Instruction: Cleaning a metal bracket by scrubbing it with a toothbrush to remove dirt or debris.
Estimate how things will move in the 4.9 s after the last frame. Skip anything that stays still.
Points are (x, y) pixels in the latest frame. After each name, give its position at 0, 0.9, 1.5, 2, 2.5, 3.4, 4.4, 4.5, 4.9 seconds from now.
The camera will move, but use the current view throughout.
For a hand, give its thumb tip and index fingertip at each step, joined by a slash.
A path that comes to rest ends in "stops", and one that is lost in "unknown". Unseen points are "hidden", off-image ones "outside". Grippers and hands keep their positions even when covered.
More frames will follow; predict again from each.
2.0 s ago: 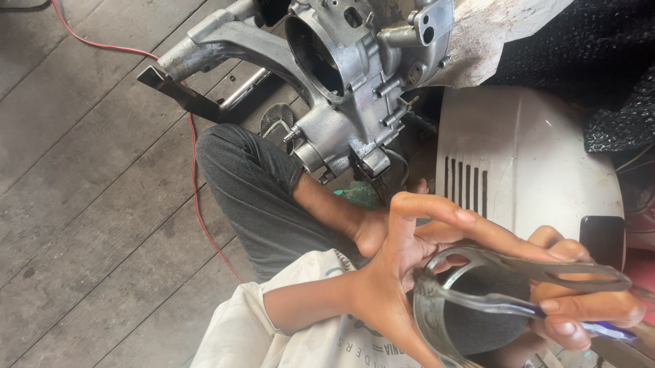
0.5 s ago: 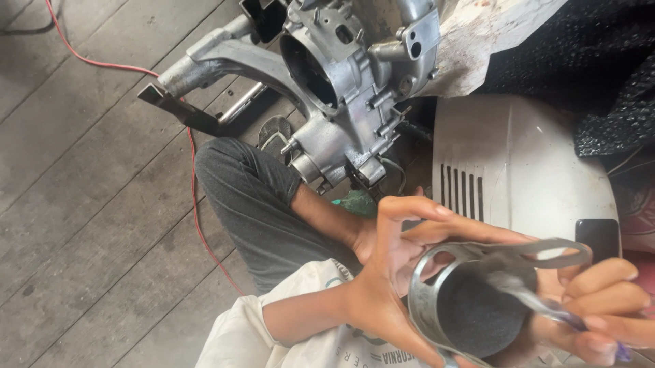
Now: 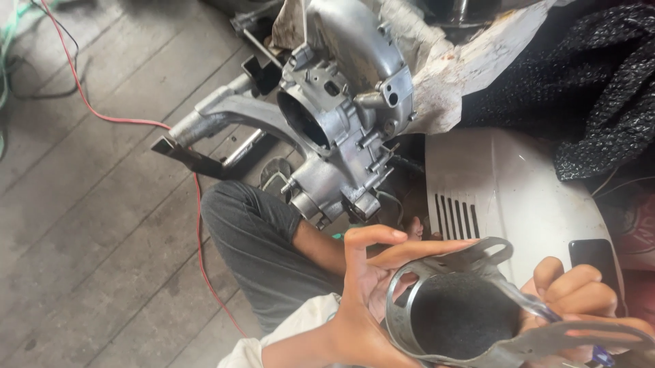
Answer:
U-shaped slotted metal bracket: (455, 302) (492, 315) (487, 316) (492, 313) (479, 301) (470, 288) (474, 290) (474, 291) (458, 287)
purple and white toothbrush: (537, 309) (525, 315) (527, 313) (539, 306) (532, 303) (529, 296) (523, 300) (524, 299) (553, 281)
left hand: (440, 367)/(397, 251) (468, 363)/(420, 251) outside/(410, 252) outside/(407, 247) outside/(401, 241) (452, 347)/(400, 228) (456, 351)/(410, 231) (457, 353)/(411, 231) (462, 340)/(410, 241)
right hand: (554, 322)/(560, 317) (563, 322)/(572, 327) (563, 324)/(572, 325) (567, 326)/(578, 325) (564, 312)/(575, 314) (551, 301)/(565, 306) (554, 307)/(563, 306) (558, 308)/(564, 306) (593, 291)/(588, 294)

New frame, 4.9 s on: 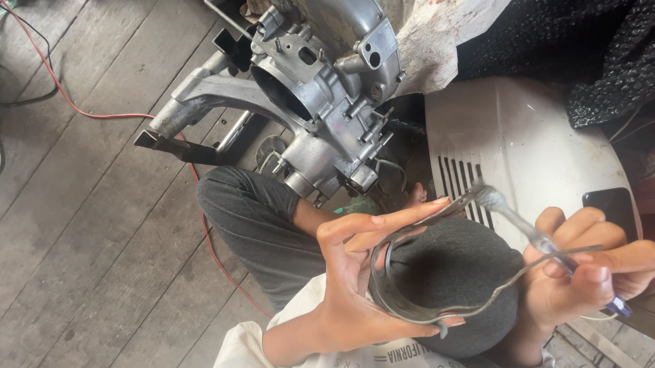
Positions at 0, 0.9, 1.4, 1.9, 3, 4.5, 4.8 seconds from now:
U-shaped slotted metal bracket: (435, 278) (437, 281) (444, 281) (461, 278) stops
purple and white toothbrush: (551, 250) (583, 279) (555, 283) (538, 281) (500, 312) (562, 252) (543, 263)
left hand: (444, 333)/(378, 233) (456, 311)/(369, 241) (452, 297)/(368, 253) (459, 306)/(396, 273) (461, 303)/(398, 279) (464, 294)/(405, 260) (464, 294)/(403, 265)
right hand: (595, 259)/(590, 261) (645, 296)/(607, 294) (610, 299)/(592, 293) (581, 288)/(582, 283) (538, 315)/(533, 308) (611, 263)/(598, 263) (584, 262)/(583, 274)

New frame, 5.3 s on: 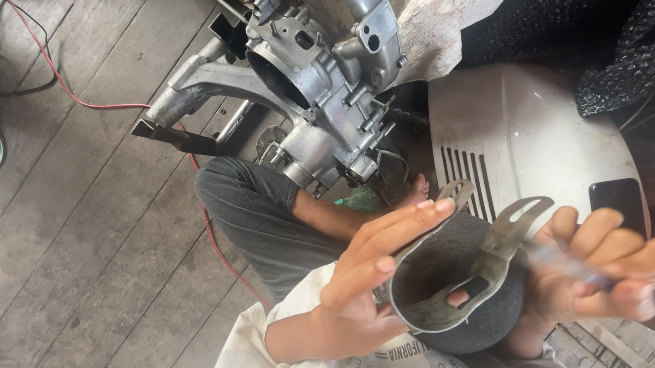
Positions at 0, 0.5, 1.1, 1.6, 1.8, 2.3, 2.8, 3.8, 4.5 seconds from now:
U-shaped slotted metal bracket: (458, 276) (415, 262) (419, 281) (409, 273) (413, 273) (404, 271) (397, 273) (400, 286) (393, 276)
purple and white toothbrush: (583, 272) (565, 217) (550, 246) (538, 282) (540, 284) (531, 300) (520, 319) (532, 290) (528, 280)
left hand: (462, 296)/(395, 258) (424, 259)/(340, 263) (378, 287)/(388, 215) (286, 275)/(375, 199) (307, 281)/(374, 212) (378, 282)/(356, 213) (429, 258)/(307, 276) (423, 268)/(318, 263) (410, 258)/(335, 243)
right hand: (642, 287)/(613, 273) (607, 241)/(594, 231) (589, 258)/(578, 259) (575, 288)/(558, 283) (571, 289)/(562, 286) (566, 308)/(554, 303) (549, 322)/(542, 326) (565, 281)/(558, 293) (566, 270)/(546, 282)

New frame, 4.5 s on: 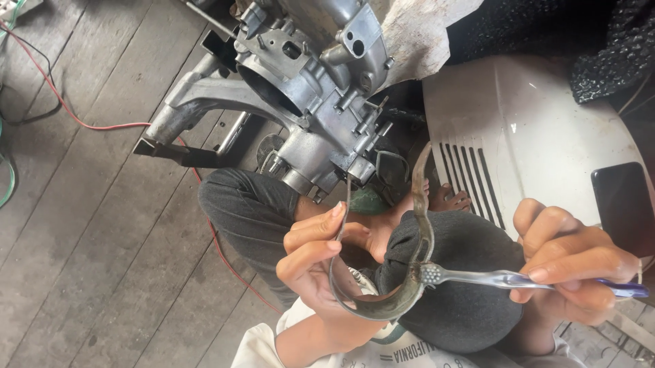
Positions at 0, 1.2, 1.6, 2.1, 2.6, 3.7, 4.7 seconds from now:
U-shaped slotted metal bracket: (387, 281) (389, 267) (393, 248) (416, 245) (444, 226) (413, 210) (409, 200)
purple and white toothbrush: (524, 281) (537, 257) (580, 219) (531, 299) (545, 256) (529, 284) (523, 263)
left hand: (404, 263)/(328, 250) (410, 299)/(347, 208) (389, 294)/(346, 204) (406, 313)/(372, 262) (408, 306)/(387, 282) (398, 263)/(395, 256) (415, 280)/(402, 264)
right hand: (561, 270)/(541, 283) (574, 248)/(558, 260) (613, 260)/(603, 244) (569, 307)/(562, 299) (585, 278)/(582, 269) (555, 291)/(553, 288) (553, 285)/(556, 271)

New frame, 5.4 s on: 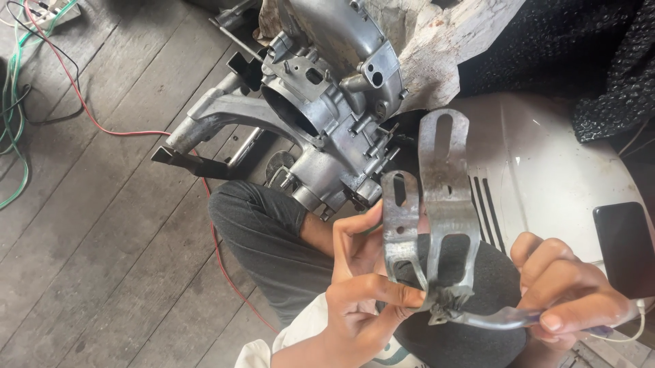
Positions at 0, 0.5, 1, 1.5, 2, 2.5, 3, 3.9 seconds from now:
U-shaped slotted metal bracket: (435, 230) (439, 226) (433, 228) (436, 227) (435, 229) (436, 239) (432, 235) (449, 282)
purple and white toothbrush: (522, 319) (512, 308) (518, 312) (514, 313) (520, 322) (520, 322) (523, 312) (560, 275)
left hand: (429, 301)/(420, 303) (421, 299)/(413, 300) (412, 300)/(408, 297) (420, 300)/(414, 297) (422, 304)/(415, 301) (402, 302)/(396, 301) (401, 292)/(398, 290) (402, 318)/(398, 321)
right hand: (543, 335)/(551, 323) (533, 325)/(536, 314) (541, 329)/(545, 317) (532, 326)/(543, 322) (540, 325)/(556, 326) (537, 328)/(546, 331) (555, 322)/(559, 317) (589, 276)/(581, 276)

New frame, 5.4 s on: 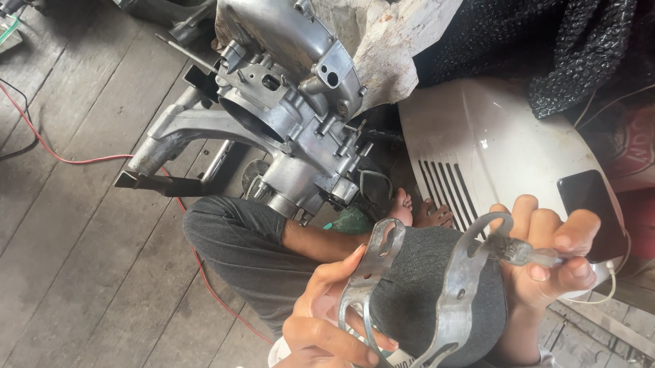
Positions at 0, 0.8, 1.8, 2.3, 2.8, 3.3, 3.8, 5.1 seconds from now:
U-shaped slotted metal bracket: (420, 307) (381, 303) (361, 299) (347, 295) (346, 297) (352, 298) (352, 303) (358, 307)
purple and white toothbrush: (548, 258) (534, 262) (527, 270) (527, 267) (534, 270) (540, 272) (539, 275) (544, 282)
left hand: (378, 354)/(368, 362) (336, 298)/(307, 293) (382, 334)/(318, 273) (360, 327)/(303, 270) (366, 327)/(303, 276) (373, 331)/(306, 277) (374, 335)/(307, 281) (382, 337)/(316, 279)
right hand: (578, 263)/(563, 249) (589, 244)/(544, 249) (585, 252)/(546, 258) (590, 249)/(555, 255) (608, 250)/(569, 257) (615, 247)/(575, 256) (608, 246)/(572, 259) (618, 256)/(580, 262)

